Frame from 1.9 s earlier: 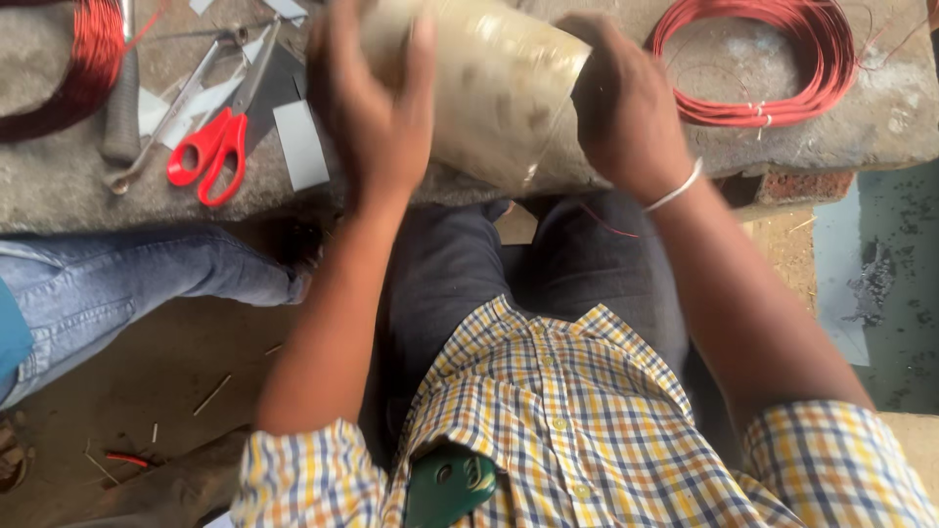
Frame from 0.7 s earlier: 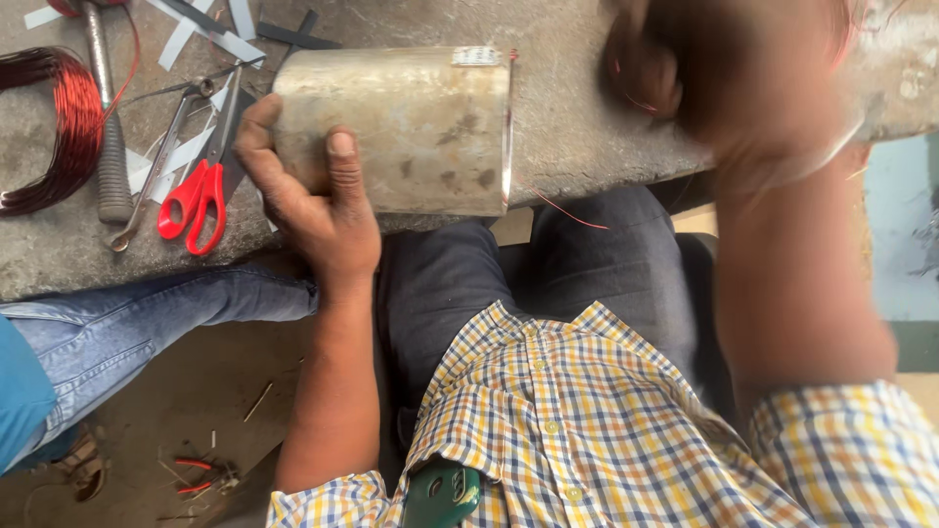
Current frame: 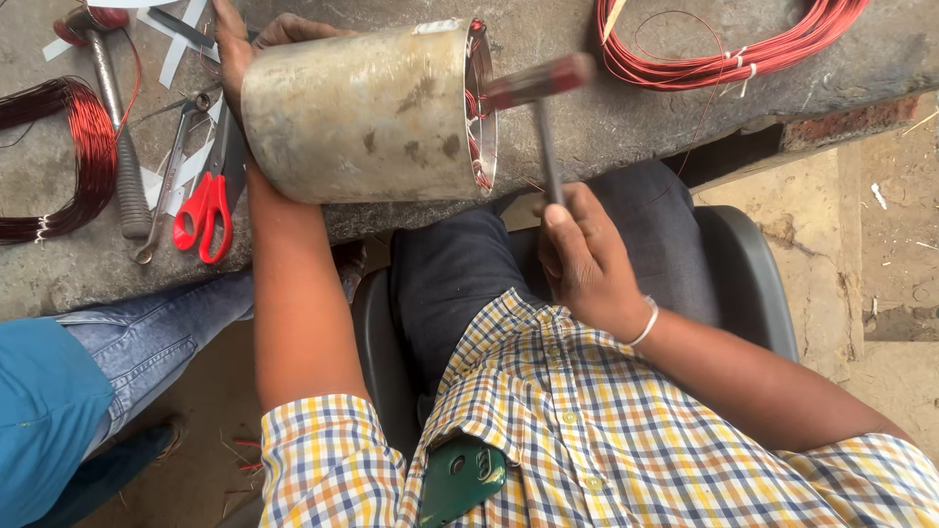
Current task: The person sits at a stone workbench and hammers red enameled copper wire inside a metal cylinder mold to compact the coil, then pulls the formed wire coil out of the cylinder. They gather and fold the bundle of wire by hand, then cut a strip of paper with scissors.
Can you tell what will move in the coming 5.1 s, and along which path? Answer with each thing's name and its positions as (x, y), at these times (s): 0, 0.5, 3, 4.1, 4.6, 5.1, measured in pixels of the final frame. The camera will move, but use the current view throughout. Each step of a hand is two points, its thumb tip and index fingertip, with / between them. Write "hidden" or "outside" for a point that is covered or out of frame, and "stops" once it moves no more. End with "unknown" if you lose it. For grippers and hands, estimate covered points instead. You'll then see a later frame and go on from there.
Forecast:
metal cylinder with copper windings: (367, 114) (371, 111) (360, 118) (357, 117) (356, 120) (350, 132)
red-tipped mallet: (547, 147) (545, 155) (647, 118) (623, 132) (613, 137) (595, 153)
left hand: (206, 3)/(313, 43) (213, 9)/(313, 51) (182, 15)/(303, 58) (199, 29)/(300, 61) (199, 30)/(296, 61) (197, 64)/(206, 12)
right hand: (564, 210)/(548, 216) (541, 223)/(530, 232) (689, 112)/(733, 52) unknown

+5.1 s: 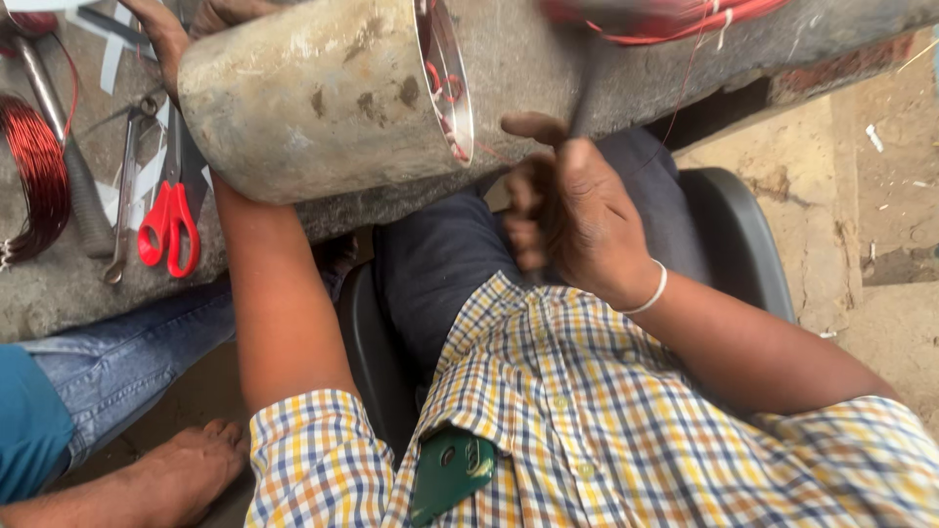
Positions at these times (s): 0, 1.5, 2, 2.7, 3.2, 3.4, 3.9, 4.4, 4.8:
red-tipped mallet: (587, 85) (505, 123) (548, 103) (499, 130) (511, 143) (514, 145) (541, 96) (483, 124) (484, 116)
left hand: (145, 35)/outside (119, 19)/(231, 23) (123, 33)/(217, 14) (125, 29)/outside (129, 19)/outside (109, 12)/(212, 32) (119, 19)/(201, 22) (140, 26)/outside (160, 34)/outside
right hand: (577, 157)/(516, 172) (540, 172)/(522, 219) (551, 153)/(526, 205) (532, 175)/(517, 221) (522, 194)/(512, 215) (523, 191)/(509, 200) (545, 165)/(523, 205) (525, 181)/(513, 215) (530, 164)/(515, 211)

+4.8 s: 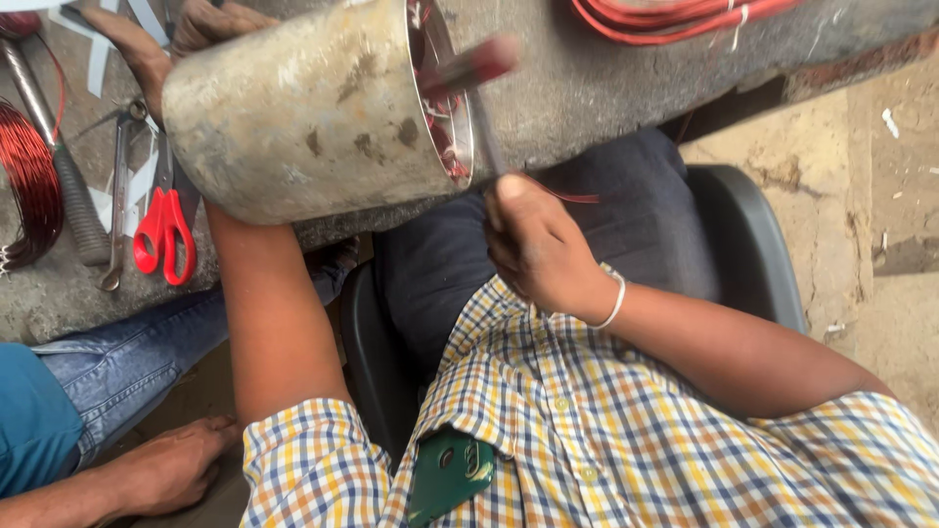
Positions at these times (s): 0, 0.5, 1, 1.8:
red-tipped mallet: (483, 129) (482, 151) (482, 148) (476, 140)
left hand: (146, 46)/outside (103, 32)/(200, 33) (146, 49)/outside (114, 42)/(240, 35)
right hand: (531, 180)/(516, 226) (523, 203)/(522, 230) (528, 191)/(543, 202) (518, 174)/(531, 190)

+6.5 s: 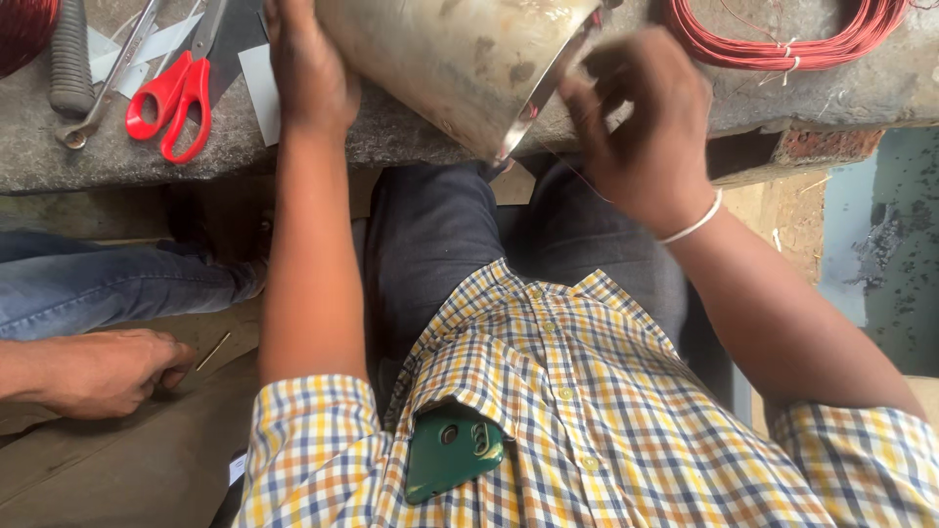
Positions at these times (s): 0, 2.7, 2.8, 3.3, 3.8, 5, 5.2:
metal cylinder with copper windings: (458, 62) (410, 86) (409, 96) (433, 92) (454, 94) (427, 94) (426, 79)
left hand: outside (392, 173)/(298, 63) (397, 152)/(316, 64) (421, 161)/(391, 122) (446, 159)/(437, 159) (456, 184)/(439, 161) (450, 181)/(437, 154)
right hand: (558, 101)/(584, 67) (480, 85)/(495, 17) (462, 168)/(488, 34) (494, 152)/(496, 34) (500, 146)/(505, 41) (493, 166)/(474, 123) (492, 179)/(495, 163)

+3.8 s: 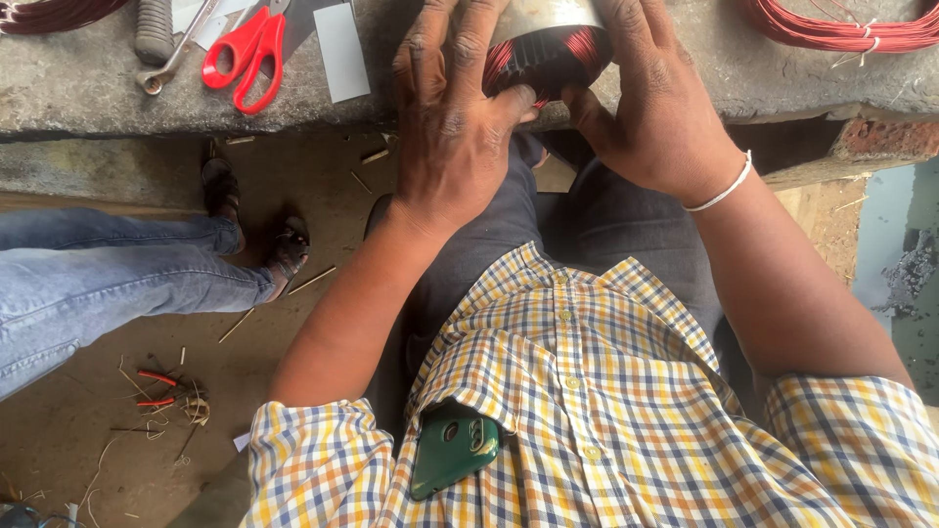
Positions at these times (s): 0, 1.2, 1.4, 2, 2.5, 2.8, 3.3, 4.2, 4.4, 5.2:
metal cylinder with copper windings: (540, 41) (509, 45) (507, 32) (539, 40) (535, 66) (534, 68) (532, 76) (539, 69) (529, 59) (520, 47)
left hand: (522, 106)/(513, 106) (525, 135)/(508, 114) (518, 133)/(508, 107) (513, 119)/(520, 89) (523, 97)/(435, 25) (526, 99)/(435, 38) (515, 100)/(428, 44) (493, 136)/(514, 71) (485, 141)/(488, 105) (491, 102)/(493, 87)
right hand: (575, 96)/outside (564, 117)/(552, 73) (559, 133)/(562, 117) (558, 122)/(548, 95) (544, 93)/(578, 55) (537, 94)/(576, 55) (528, 108)/(578, 54) (544, 136)/(534, 114) (542, 140)/(536, 111) (551, 115)/(546, 89)

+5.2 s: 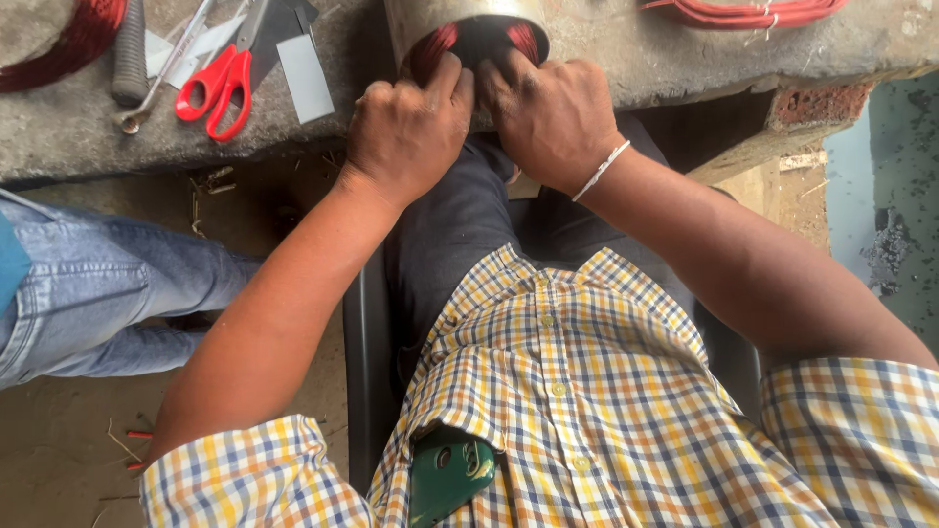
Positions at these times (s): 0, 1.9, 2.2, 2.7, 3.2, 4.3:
metal cylinder with copper windings: (467, 37) (459, 2) (462, 15) (466, 25) (468, 19) (471, 28)
red-tipped mallet: hidden outside (572, 105) (535, 85) (525, 92) (549, 96)
left hand: (446, 89)/(447, 76) (459, 68)/(365, 4) (457, 71)/(369, 8) (453, 74)/(374, 19) (463, 85)/(379, 1) (469, 106)/(380, 21)
right hand: (503, 97)/(496, 74) outside (605, 157)/(587, 117) (584, 131)/(548, 80) (553, 148)/(548, 106) (547, 138)/(530, 94)

